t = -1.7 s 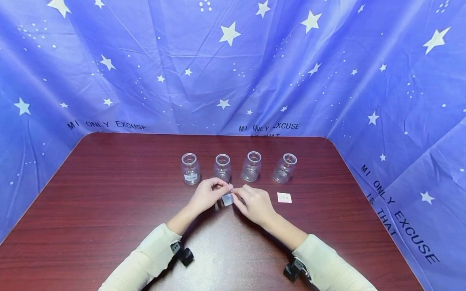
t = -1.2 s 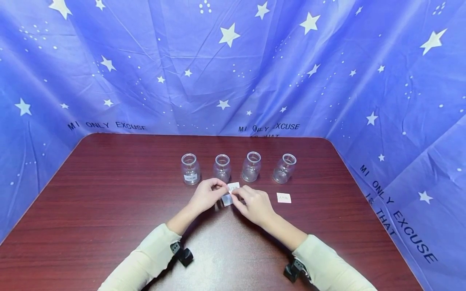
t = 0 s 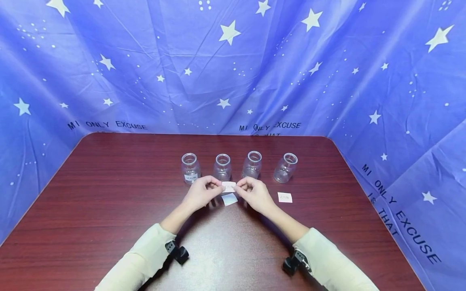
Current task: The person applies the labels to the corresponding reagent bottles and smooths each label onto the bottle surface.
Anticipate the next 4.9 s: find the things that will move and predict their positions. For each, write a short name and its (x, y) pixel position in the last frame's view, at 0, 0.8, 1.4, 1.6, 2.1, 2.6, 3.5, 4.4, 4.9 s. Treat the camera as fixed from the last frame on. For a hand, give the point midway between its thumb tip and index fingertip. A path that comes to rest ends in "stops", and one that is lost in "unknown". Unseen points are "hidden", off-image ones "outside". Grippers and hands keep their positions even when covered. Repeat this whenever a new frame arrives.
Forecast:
white printed sticker label: (229, 187) (225, 183) (224, 181) stops
left hand: (225, 189) (220, 186) (220, 183) (220, 182) (220, 181) (219, 181) (219, 177) stops
right hand: (239, 189) (235, 185) (234, 182) (233, 182) (233, 180) (233, 180) (229, 174) (233, 173) (233, 173)

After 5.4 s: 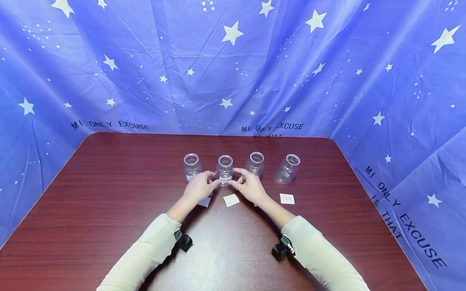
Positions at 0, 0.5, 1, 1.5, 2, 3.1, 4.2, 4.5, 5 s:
white printed sticker label: (258, 203) (258, 203) (258, 203) (258, 203) (258, 203) (260, 201) (258, 194) (258, 192) (255, 190)
left hand: (220, 178) (219, 181) (228, 190) (245, 195) (256, 201) (258, 205) (254, 199) stops
right hand: (234, 177) (237, 176) (244, 184) (255, 189) (266, 198) (267, 204) (262, 198) (261, 192) (258, 194)

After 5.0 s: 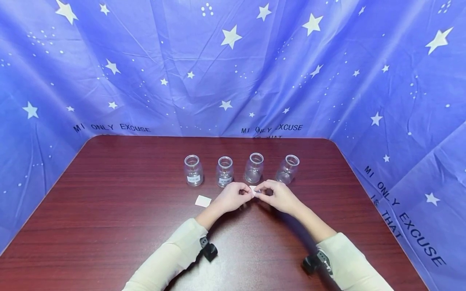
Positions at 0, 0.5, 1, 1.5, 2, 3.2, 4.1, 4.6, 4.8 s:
white printed sticker label: (255, 190) (255, 191) (256, 191) (256, 192) (256, 190) (265, 182) stops
left hand: (256, 197) (257, 196) (258, 196) (256, 196) (255, 198) (254, 198) (260, 205) stops
right hand: (258, 195) (258, 194) (258, 195) (262, 192) (266, 189) (275, 182) stops

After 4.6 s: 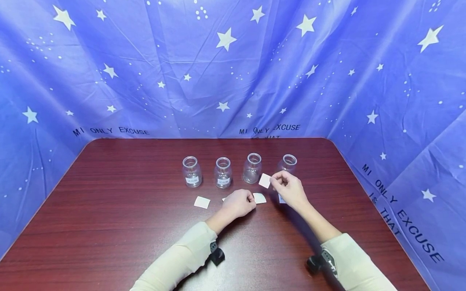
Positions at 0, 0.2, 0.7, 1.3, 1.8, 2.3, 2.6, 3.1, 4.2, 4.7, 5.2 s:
white printed sticker label: (265, 180) (265, 181) (264, 181) (263, 183) (263, 184) (259, 185) stops
left hand: (256, 206) (255, 206) (254, 208) (254, 209) (256, 203) (257, 190) (258, 187) (257, 184) stops
right hand: (275, 181) (275, 181) (275, 181) (274, 182) (274, 184) (268, 185) (265, 186) (260, 189) (260, 191) (266, 183) (267, 183)

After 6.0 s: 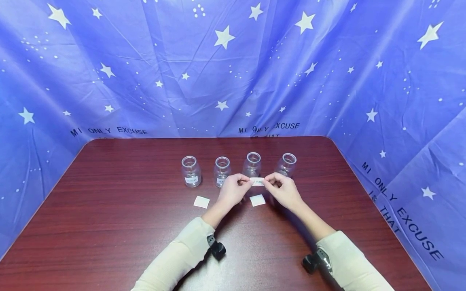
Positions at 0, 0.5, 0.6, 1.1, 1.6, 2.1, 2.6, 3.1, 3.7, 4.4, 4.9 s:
left hand: (254, 183) (253, 181) (253, 181) (251, 179) (251, 177) (250, 177) (251, 177) (250, 177) (248, 176) (249, 172) (248, 173)
right hand: (267, 183) (267, 180) (266, 179) (264, 177) (263, 177) (264, 177) (263, 170) (258, 169) (259, 170) stops

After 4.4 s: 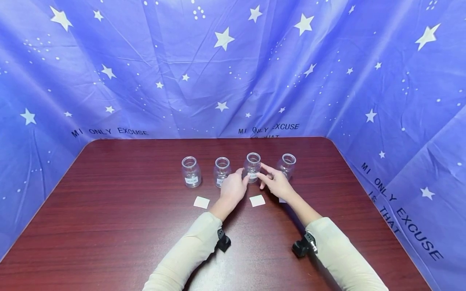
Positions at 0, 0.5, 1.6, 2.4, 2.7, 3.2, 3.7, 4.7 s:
left hand: (249, 172) (248, 173) (249, 172) (256, 188) (267, 195) (278, 198) (281, 200) (283, 199)
right hand: (262, 169) (262, 172) (263, 171) (272, 179) (278, 183) (288, 192) (294, 198) (294, 201)

